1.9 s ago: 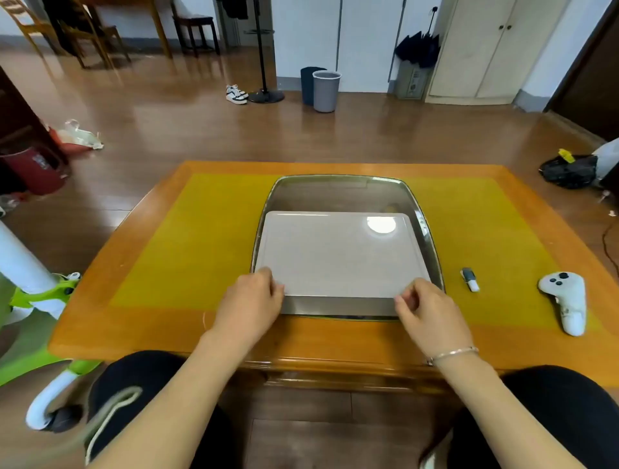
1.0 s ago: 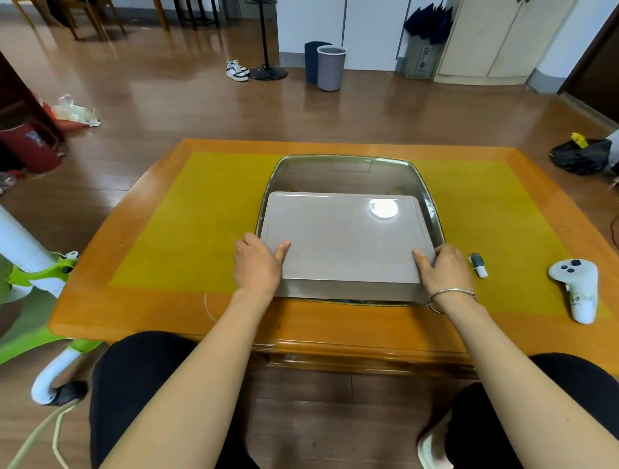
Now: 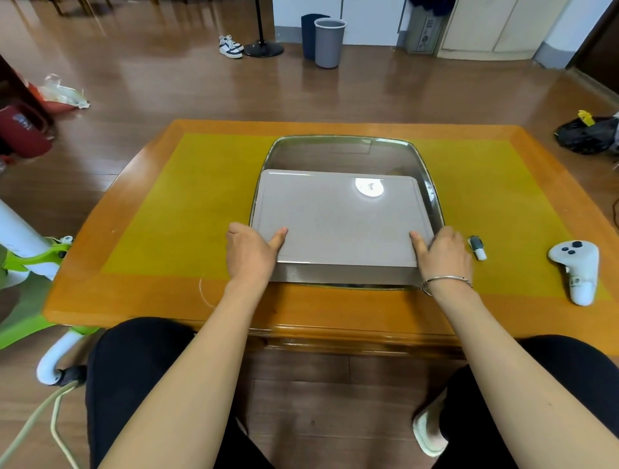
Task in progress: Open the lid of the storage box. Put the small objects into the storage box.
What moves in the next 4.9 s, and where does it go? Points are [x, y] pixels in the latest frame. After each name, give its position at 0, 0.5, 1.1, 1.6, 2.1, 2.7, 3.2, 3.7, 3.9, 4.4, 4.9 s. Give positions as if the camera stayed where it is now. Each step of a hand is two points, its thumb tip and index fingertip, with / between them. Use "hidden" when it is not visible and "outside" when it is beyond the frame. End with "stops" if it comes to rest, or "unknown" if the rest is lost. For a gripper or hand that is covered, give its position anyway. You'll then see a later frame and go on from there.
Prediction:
gray plastic box lid: [342, 218] [343, 212] [356, 179] [350, 76] [271, 141] [192, 170] [176, 209] [202, 235] [201, 236] [191, 227] [178, 223]
left hand: [283, 227]/[242, 232] [283, 228]/[245, 229] [272, 193]/[243, 191] [280, 87]/[272, 77] [219, 148]/[231, 144] [115, 182]/[124, 170] [111, 215]/[117, 208] [143, 237]/[135, 229] [193, 239]/[175, 224] [233, 255]/[223, 236] [213, 255]/[210, 236]
right hand: [416, 231]/[440, 239] [419, 233]/[443, 239] [412, 197]/[418, 193] [394, 129]/[395, 135] [311, 205]/[318, 165] [253, 224]/[255, 203] [225, 252]/[229, 227] [243, 254]/[261, 217] [243, 253]/[261, 217] [279, 263]/[298, 239] [287, 264]/[301, 240]

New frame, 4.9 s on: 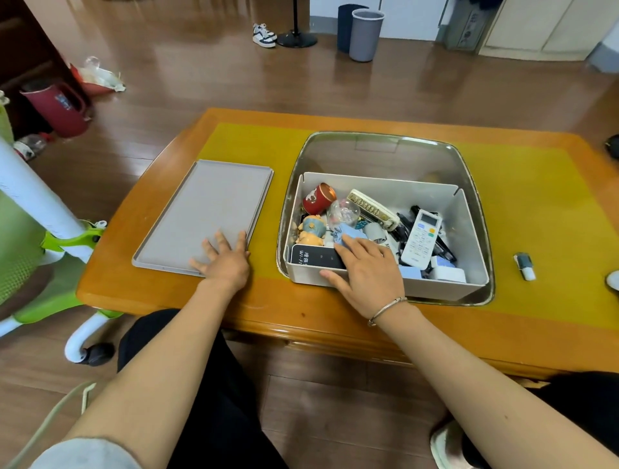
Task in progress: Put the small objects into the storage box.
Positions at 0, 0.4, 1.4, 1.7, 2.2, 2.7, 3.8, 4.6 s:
gray storage box: [385, 237] [385, 237] [376, 249] [360, 264] stops
dark nail polish bottle with white cap: [525, 266] [525, 266] [525, 266] [525, 266] [520, 261] [498, 275] [443, 246] [449, 244]
white remote control: [422, 239] [422, 239] [422, 239] [422, 239] [422, 239] [422, 239] [412, 266] [344, 287]
left hand: [243, 249]/[241, 230] [245, 252]/[242, 238] [284, 233]/[278, 201] [262, 252]/[260, 215] [264, 255]/[260, 216] [262, 255]/[260, 214] [420, 280]/[390, 261] [337, 287]/[334, 262]
right hand: [322, 268]/[337, 243] [327, 261]/[335, 236] [470, 261]/[469, 266] [456, 277]/[453, 262] [511, 271]/[530, 250] [485, 276]/[502, 264] [440, 249]/[450, 247] [449, 247]/[453, 228]

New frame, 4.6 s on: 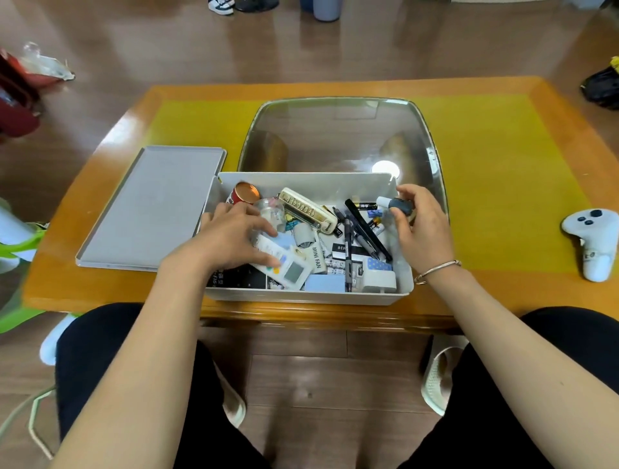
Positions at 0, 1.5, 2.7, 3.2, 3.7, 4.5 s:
dark nail polish bottle with white cap: [395, 205] [399, 201] [394, 203] [386, 204] [368, 209] [361, 221]
white remote control: [279, 261] [240, 281] stops
cream rectangular gadget: [308, 210] [286, 208] [290, 214] stops
black pen: [368, 230] [337, 263] hidden [349, 266] stops
left hand: [282, 262]/[279, 237] [336, 238]/[325, 238] [367, 264]/[355, 236] [359, 218]/[354, 227] [368, 205]/[367, 218] [351, 224]/[352, 222]
right hand: [395, 208]/[397, 188] [404, 205]/[398, 192] [398, 206]/[393, 192] [386, 211]/[390, 200] [378, 217]/[381, 213] [401, 205]/[394, 196]

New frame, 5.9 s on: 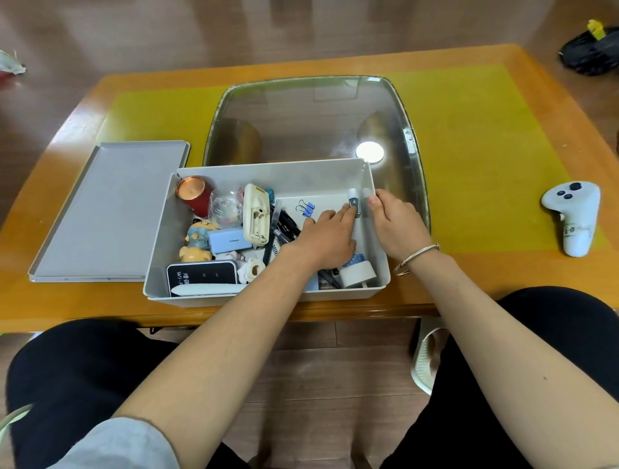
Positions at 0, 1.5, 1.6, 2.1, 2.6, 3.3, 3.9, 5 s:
gray storage box: [269, 232] [287, 230] [289, 231] [290, 231] [288, 231] [273, 236] stops
white rabbit figurine with black hat: [251, 270] [251, 270] [248, 267] [263, 265] [281, 233] [358, 193] [338, 202] [336, 207]
left hand: [352, 238]/[351, 203] [161, 229]/[151, 192] [164, 230]/[154, 198] [172, 238]/[161, 207] [172, 236]/[165, 214] [331, 253]/[334, 223] [253, 253]/[254, 233] [259, 249]/[226, 258]
right hand: [371, 193]/[367, 206] [231, 256]/[221, 239] [222, 274]/[213, 255] [250, 277]/[248, 253] [275, 250]/[265, 223] [337, 209]/[359, 183] [315, 219]/[335, 191] [317, 221]/[339, 193]

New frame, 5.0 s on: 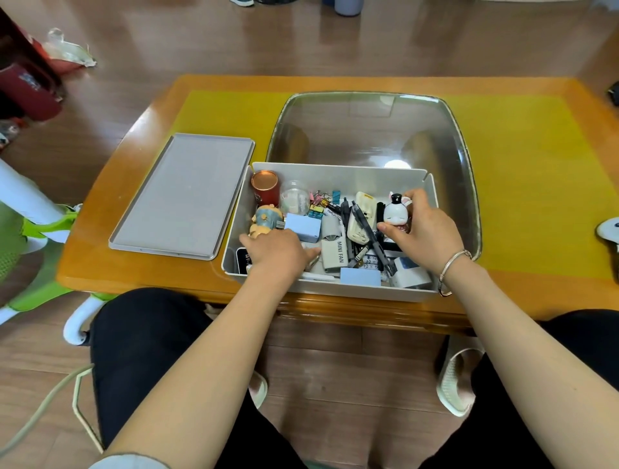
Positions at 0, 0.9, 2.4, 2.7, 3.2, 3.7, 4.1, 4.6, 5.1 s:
white rabbit figurine with black hat: [396, 213] [401, 210] [431, 194] stops
white and pink rabbit figurine: hidden [298, 202] [370, 218] [363, 221] [377, 223] [362, 245] [392, 210] [396, 244] [370, 203]
cream rectangular gadget: [362, 218] [362, 218] hidden hidden [342, 240] [307, 214] [304, 219] stops
black pen: [371, 238] [371, 238] [369, 256] [369, 238] [387, 240] [393, 244] [369, 255] stops
left hand: [318, 243]/[285, 249] [306, 215]/[292, 193] [380, 225]/[359, 221] [374, 226]/[354, 217] [386, 229]/[368, 224] [377, 248]/[355, 242] [405, 217]/[388, 216] [409, 254]/[386, 249] [381, 207]/[360, 203]
right hand: [379, 223]/[403, 200] [378, 219]/[400, 196] [413, 195]/[434, 180] [413, 193]/[434, 182] [412, 194]/[432, 181] [411, 194]/[431, 184] [416, 192]/[435, 183] [418, 191]/[436, 182] [413, 193]/[434, 182]

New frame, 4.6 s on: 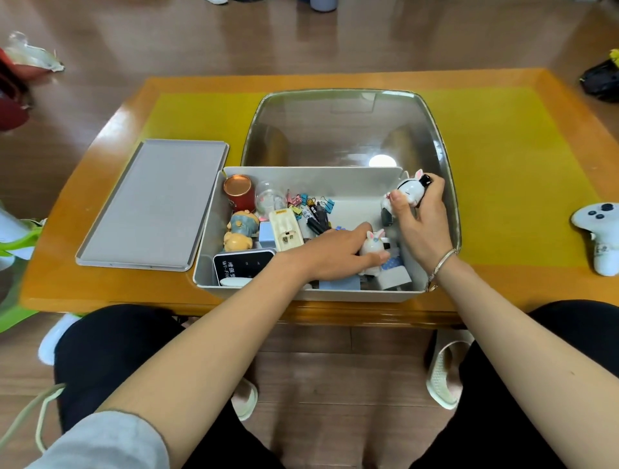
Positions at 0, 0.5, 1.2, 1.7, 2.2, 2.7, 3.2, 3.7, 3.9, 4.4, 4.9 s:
white rabbit figurine with black hat: [410, 191] [407, 192] [401, 194] [398, 177] [387, 183] [374, 190] [370, 200] [372, 194] stops
white and pink rabbit figurine: [374, 245] [346, 204] [341, 186] [348, 193] [345, 202] [336, 193] [335, 194] [337, 196] [338, 195] [339, 198] [340, 192]
left hand: [387, 255]/[364, 250] [358, 208]/[337, 204] [354, 188]/[334, 189] [355, 197]/[349, 185] [353, 203]/[341, 193] [345, 196]/[335, 188] [346, 198]/[334, 190] [345, 197]/[335, 188] stops
right hand: [392, 190]/[410, 180] [388, 192]/[409, 180] [380, 198]/[402, 184] [381, 192]/[395, 168] [378, 190]/[379, 175] [368, 185]/[372, 179] [370, 191]/[374, 178] [373, 184]/[377, 178] [377, 185]/[382, 180] [375, 184]/[384, 182] [377, 189]/[388, 183]

